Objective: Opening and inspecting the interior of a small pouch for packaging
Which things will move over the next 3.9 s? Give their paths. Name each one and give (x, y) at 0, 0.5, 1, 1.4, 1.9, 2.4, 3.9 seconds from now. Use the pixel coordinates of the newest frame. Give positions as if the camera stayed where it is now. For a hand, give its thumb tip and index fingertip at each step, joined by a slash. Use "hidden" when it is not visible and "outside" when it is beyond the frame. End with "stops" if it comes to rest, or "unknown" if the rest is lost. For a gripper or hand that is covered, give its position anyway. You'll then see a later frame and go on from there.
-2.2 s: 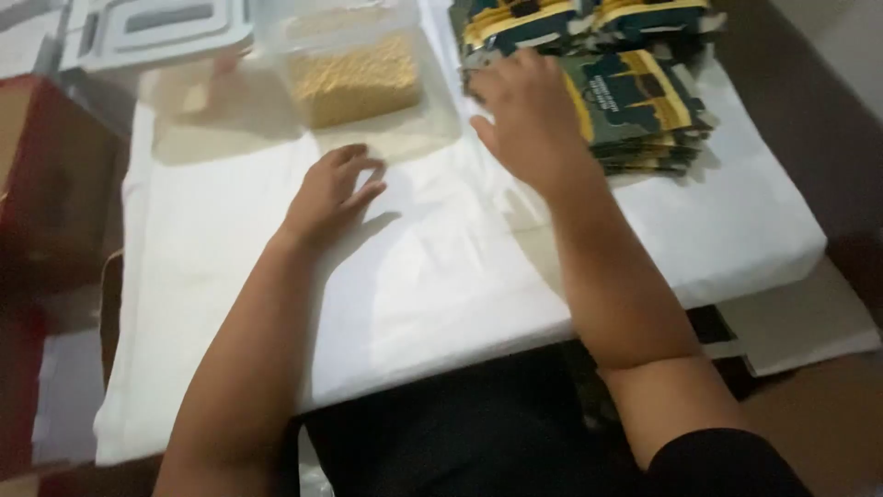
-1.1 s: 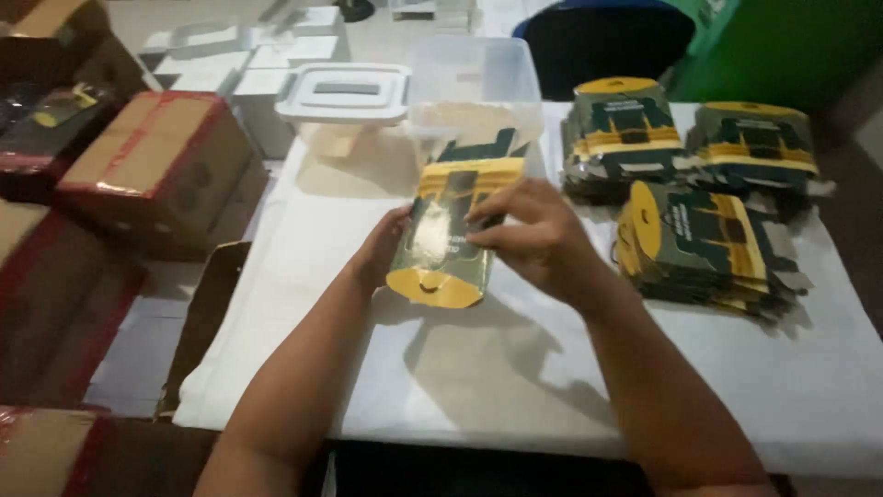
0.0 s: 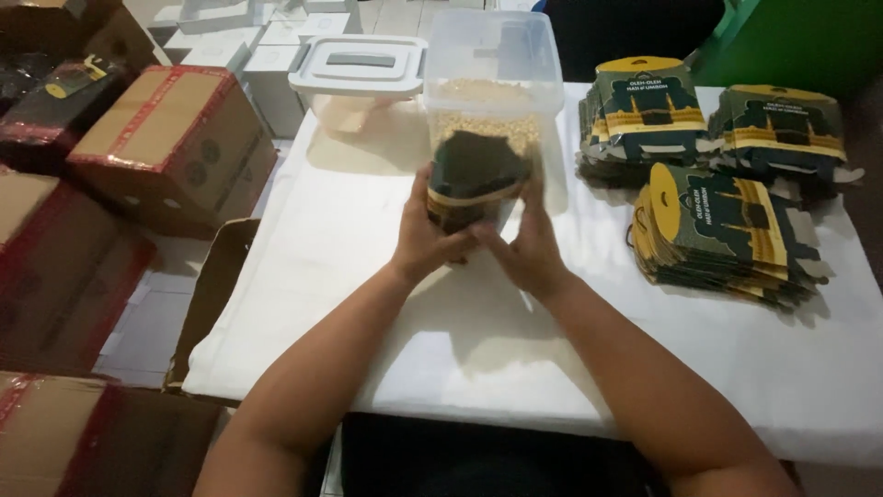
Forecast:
green and yellow cardboard pouch: (475, 186) (477, 203) (482, 204) (476, 206) (492, 196) (485, 193) (501, 188)
left hand: (485, 235)/(450, 163) (497, 245)/(440, 201) (449, 201)/(465, 195) (455, 209)/(449, 167) (491, 227)/(491, 204) (496, 233)/(496, 215) (498, 239)/(483, 195)
right hand: (471, 228)/(513, 160) (476, 229)/(492, 190) (495, 208)/(497, 194) (509, 229)/(508, 196) (481, 233)/(505, 211) (486, 224)/(506, 206) (497, 221)/(495, 202)

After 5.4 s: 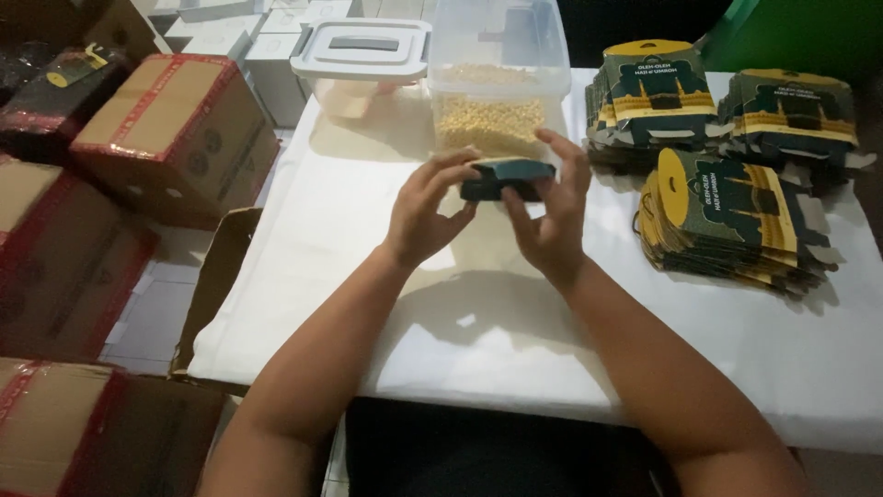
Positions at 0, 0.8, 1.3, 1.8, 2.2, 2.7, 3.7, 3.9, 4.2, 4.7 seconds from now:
green and yellow cardboard pouch: (505, 179) (506, 181) (479, 181) (483, 184) (478, 181) (465, 172) (478, 179) (494, 184) (502, 189) (501, 200)
left hand: (477, 197)/(479, 170) (487, 203)/(491, 179) (477, 191)/(485, 172) (479, 199)/(493, 181) (488, 205)/(491, 187) (473, 183)/(465, 183) (479, 199)/(451, 133) (496, 243)/(484, 153) (498, 235)/(502, 176) (496, 245)/(495, 186)
right hand: (502, 189)/(513, 179) (498, 190)/(501, 192) (492, 197)/(489, 165) (495, 189)/(505, 180) (486, 195)/(488, 180) (487, 198)/(489, 171) (471, 231)/(500, 187) (503, 219)/(503, 184) (513, 194)/(512, 161) (492, 203)/(526, 144)

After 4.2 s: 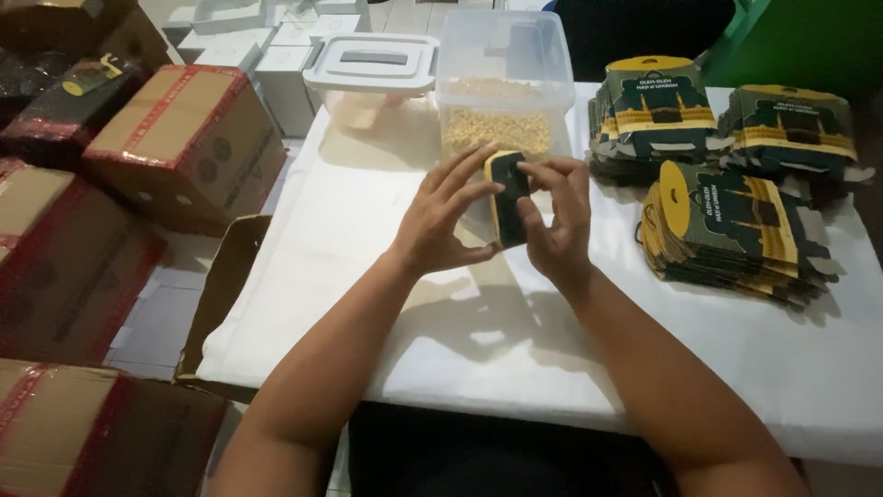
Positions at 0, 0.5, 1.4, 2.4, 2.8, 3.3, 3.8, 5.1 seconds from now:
green and yellow cardboard pouch: (508, 197) (507, 208) (498, 189) (493, 135) (511, 137) (478, 181) (493, 195) (487, 199)
left hand: (503, 242)/(508, 185) (501, 252)/(501, 195) (484, 214)/(458, 143) (441, 163)/(426, 139) (471, 184)/(448, 153) (498, 227)/(443, 129) (508, 248)/(482, 148) (460, 196)/(463, 171)
right hand: (519, 202)/(517, 171) (498, 211)/(531, 154) (500, 214)/(531, 159) (515, 183)/(598, 134) (540, 164)/(569, 145) (520, 181)/(516, 175) (565, 189)/(557, 187) (496, 213)/(518, 188)

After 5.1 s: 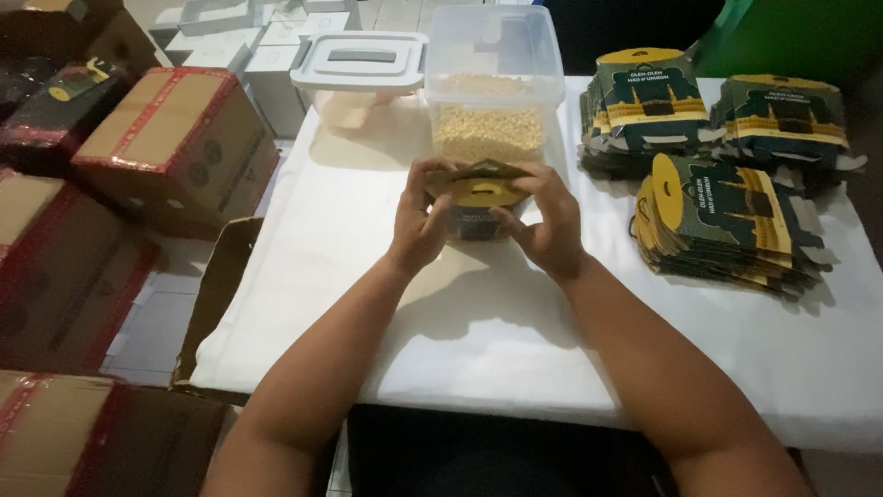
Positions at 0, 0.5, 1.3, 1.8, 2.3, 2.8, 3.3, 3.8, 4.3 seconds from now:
green and yellow cardboard pouch: (479, 197) (479, 201) (477, 205) (447, 202) (170, 191) hidden hidden hidden hidden
green and yellow cardboard pouch: (726, 207) (726, 207) (726, 207) (726, 207) (726, 207) (726, 207) (726, 207) (741, 207) (468, 200)
left hand: (451, 195)/(454, 169) (447, 180)/(459, 171) (456, 164)/(478, 162) (452, 238)/(436, 187) (156, 212)/(131, 203) (346, 157)/(335, 138) (482, 220)/(477, 180) (482, 220)/(479, 178) (416, 187)/(451, 203)
right hand: (489, 210)/(510, 185) (488, 206)/(506, 184) (511, 184)/(511, 181) (455, 252)/(461, 237) (470, 264)/(465, 231) (474, 257)/(470, 212) (620, 214)/(658, 162) (796, 185)/(781, 173) (481, 198)/(486, 206)

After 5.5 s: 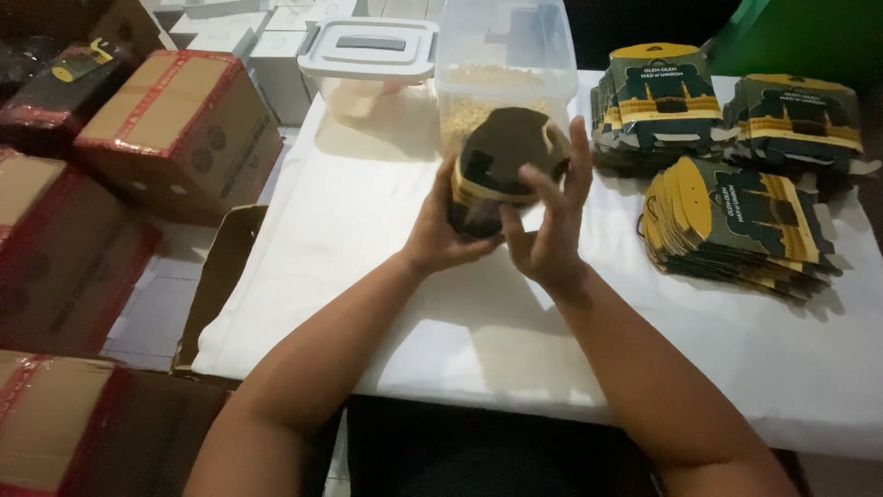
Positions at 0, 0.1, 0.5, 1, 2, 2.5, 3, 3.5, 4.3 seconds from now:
green and yellow cardboard pouch: (502, 173) (511, 172) (497, 183) (492, 182) (491, 187) (488, 189) (486, 182) (498, 190) (490, 172)
left hand: (505, 245)/(463, 145) (511, 249)/(472, 147) (501, 232)/(489, 183) (466, 193)/(473, 172) (497, 228)/(497, 193) (490, 232)/(484, 195) (475, 223)/(453, 147) (464, 203)/(447, 162) (502, 238)/(511, 220)
right hand: (503, 197)/(521, 168) (514, 187)/(524, 174) (494, 196)/(500, 159) (519, 183)/(517, 171) (485, 217)/(502, 186) (496, 208)/(501, 200) (486, 224)/(507, 195) (535, 197)/(536, 163) (488, 213)/(487, 203)

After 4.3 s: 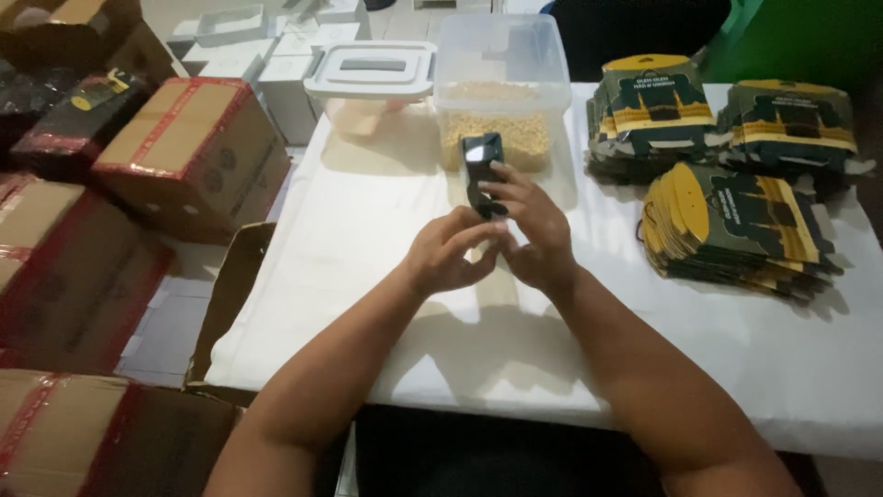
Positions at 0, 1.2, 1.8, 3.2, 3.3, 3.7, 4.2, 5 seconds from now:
green and yellow cardboard pouch: (486, 179) (489, 183) (503, 193) (475, 188) (473, 188) (463, 176) (468, 172) (492, 201)
left hand: (500, 243)/(508, 225) (472, 197)/(463, 171) (490, 219)/(489, 185) (480, 210)/(487, 187) (482, 211)/(483, 198) (472, 192)/(460, 171) (451, 181)/(419, 140) (501, 244)/(491, 195)
right hand: (485, 218)/(484, 209) (521, 194)/(523, 181) (490, 203)/(506, 204) (485, 202)/(486, 189) (485, 201)/(480, 186) (482, 206)/(486, 179) (486, 204)/(524, 153) (484, 227)/(517, 154)

